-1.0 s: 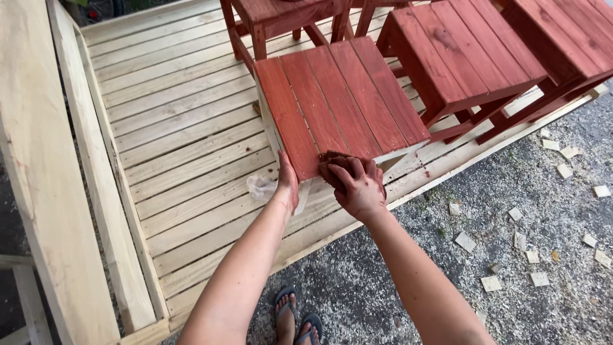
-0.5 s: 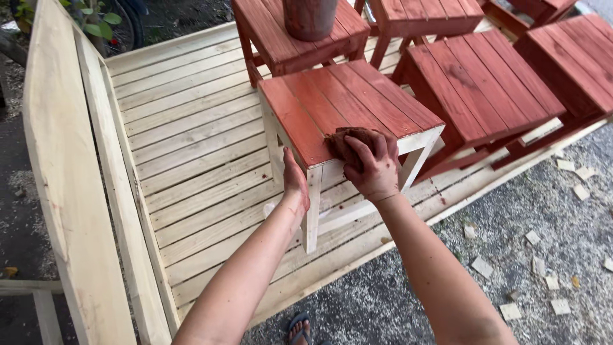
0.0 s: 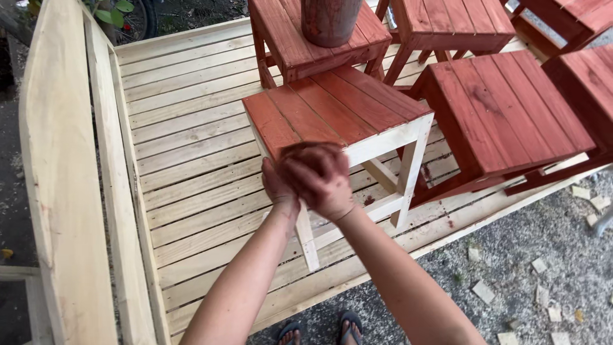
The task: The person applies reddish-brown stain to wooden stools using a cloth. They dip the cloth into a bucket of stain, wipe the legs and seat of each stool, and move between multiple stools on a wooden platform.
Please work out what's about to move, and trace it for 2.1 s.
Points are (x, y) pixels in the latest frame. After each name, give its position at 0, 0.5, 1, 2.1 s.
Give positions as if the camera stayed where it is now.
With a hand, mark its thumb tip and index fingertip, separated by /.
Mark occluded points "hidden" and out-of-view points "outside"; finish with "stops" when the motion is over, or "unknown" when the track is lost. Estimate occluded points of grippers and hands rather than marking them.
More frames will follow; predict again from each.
partly stained wooden stool with pale legs: (340, 149) (328, 149) (321, 146) (321, 145)
stain-soaked reddish-brown cloth: (308, 159) (419, 101) (273, 147) (278, 142)
left hand: (258, 152)/(278, 148) (236, 148)/(254, 146) (214, 155)/(239, 149) (208, 159)/(238, 158)
right hand: (297, 179)/(289, 161) (412, 115)/(420, 81) (259, 177)/(242, 156) (275, 173)/(260, 155)

